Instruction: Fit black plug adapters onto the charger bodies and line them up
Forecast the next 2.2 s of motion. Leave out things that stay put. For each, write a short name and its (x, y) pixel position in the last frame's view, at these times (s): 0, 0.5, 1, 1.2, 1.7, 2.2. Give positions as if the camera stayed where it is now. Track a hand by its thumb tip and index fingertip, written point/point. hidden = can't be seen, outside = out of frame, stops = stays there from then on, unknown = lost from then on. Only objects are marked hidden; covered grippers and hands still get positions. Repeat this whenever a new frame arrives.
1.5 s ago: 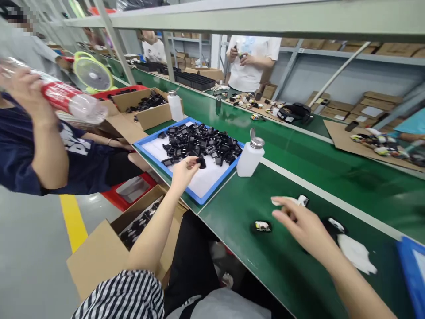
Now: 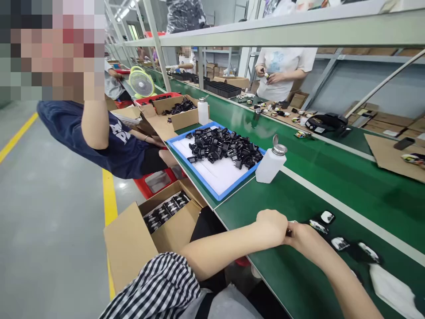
black charger body: (289, 232) (277, 236) stops
black charger body: hidden hidden hidden (354, 274) (355, 276) (314, 276)
black plug adapter: (290, 229) (279, 231) stops
black plug adapter: hidden hidden (213, 163) (264, 209) outside (347, 287)
right hand: (283, 237)/(276, 235) (301, 257)/(299, 230) unknown

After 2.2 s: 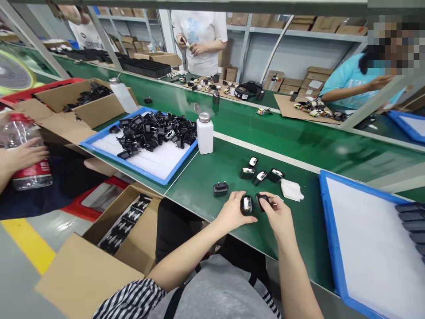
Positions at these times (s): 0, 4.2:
black charger body: (246, 206) (206, 179)
black plug adapter: (263, 201) (206, 174)
left hand: (255, 218)/(245, 193) (149, 150)/(142, 143)

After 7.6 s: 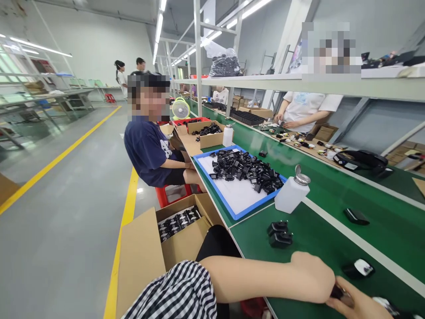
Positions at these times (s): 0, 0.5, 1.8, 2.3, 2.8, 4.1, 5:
black charger body: (336, 293) (324, 290) (276, 250) (280, 245) stops
black charger body: hidden (384, 231) outside (319, 245) (310, 255) (317, 301) (322, 313)
black plug adapter: (338, 291) (328, 287) (277, 245) (282, 242) stops
black plug adapter: hidden hidden hidden hidden (228, 176) (322, 299) (325, 308)
left hand: (318, 291)/(318, 288) (316, 287)/(311, 277) (280, 261)/(269, 217) (283, 257)/(275, 208) (226, 182)/(225, 174) (315, 310)/(320, 293) (312, 316)/(314, 302)

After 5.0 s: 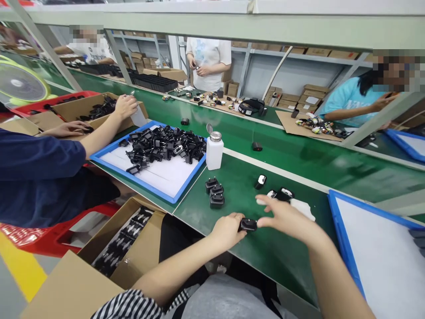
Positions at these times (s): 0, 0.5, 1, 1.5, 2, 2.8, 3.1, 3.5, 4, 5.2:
black charger body: (248, 227) (222, 206) stops
black charger body: (257, 147) (259, 145) (260, 142) (248, 219) (249, 219) (249, 223) (255, 221) (257, 220) (259, 222) (256, 223)
black plug adapter: (249, 222) (222, 202) stops
black plug adapter: hidden hidden (136, 164) (177, 192) (252, 241) (259, 219) (257, 216) (258, 216) (260, 219) (258, 220)
left hand: (245, 232)/(245, 221) (206, 212)/(205, 204) (145, 167)/(138, 165) (178, 193)/(174, 189) (251, 252)/(245, 230) (251, 231)/(250, 213) (247, 226)/(249, 205) (255, 223)/(256, 211) (254, 224)/(256, 216) (255, 230)/(255, 219)

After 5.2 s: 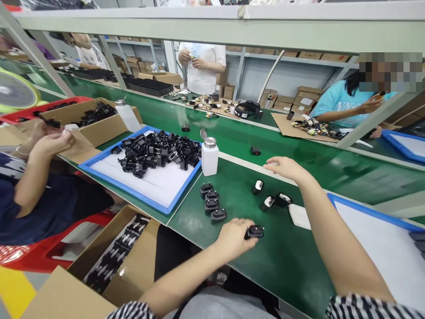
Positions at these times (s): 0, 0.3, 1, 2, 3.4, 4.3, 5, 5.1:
black charger body: (254, 234) (220, 231) (219, 222) stops
black charger body: (256, 151) (258, 152) (261, 218) (261, 234) (256, 240) (263, 239) (223, 242) (222, 237)
black plug adapter: (256, 230) (220, 228) (219, 218) stops
black plug adapter: hidden hidden (138, 174) (290, 235) (258, 236) (264, 236) (224, 238) (222, 234)
left hand: (253, 241)/(252, 229) (221, 234)/(220, 220) (147, 174)/(139, 171) (264, 242)/(264, 225) (255, 242)/(255, 228) (254, 243)/(251, 243) (220, 245)/(217, 234) (218, 239)/(209, 221)
right hand: (262, 169)/(263, 166) (254, 149)/(266, 146) (253, 220)/(269, 197) (290, 237)/(290, 236) (261, 240)/(256, 232) (258, 243)/(253, 237) (266, 162)/(271, 159) (259, 156)/(269, 155)

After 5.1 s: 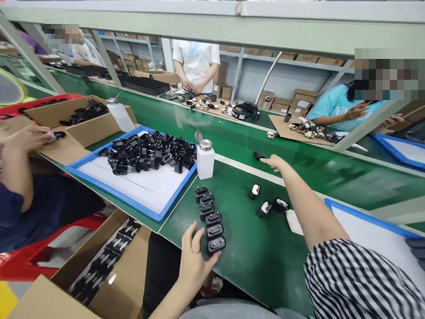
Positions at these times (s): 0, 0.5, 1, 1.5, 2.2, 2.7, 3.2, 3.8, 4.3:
black charger body: (216, 246) (212, 226) stops
black charger body: (259, 155) (264, 150) (275, 208) (252, 246) (253, 253) (248, 242) (248, 242) (255, 244) (264, 242)
black plug adapter: (216, 243) (213, 222) stops
black plug adapter: hidden hidden hidden (154, 169) (259, 249) (260, 240) (249, 237) (256, 238) (265, 237)
left hand: (212, 247)/(204, 228) (206, 232)/(198, 205) (161, 164)/(148, 152) (160, 170)/(161, 163) (267, 286)/(264, 241) (252, 246)/(254, 232) (253, 247)/(250, 225) (255, 248)/(254, 232) unknown
right hand: (257, 159)/(267, 158) (258, 159)/(264, 149) (257, 211)/(272, 194) (244, 246)/(258, 224) (265, 250)/(260, 246) (255, 248)/(256, 234) (255, 241)/(248, 233) (258, 244)/(250, 233) (256, 244)/(251, 239)

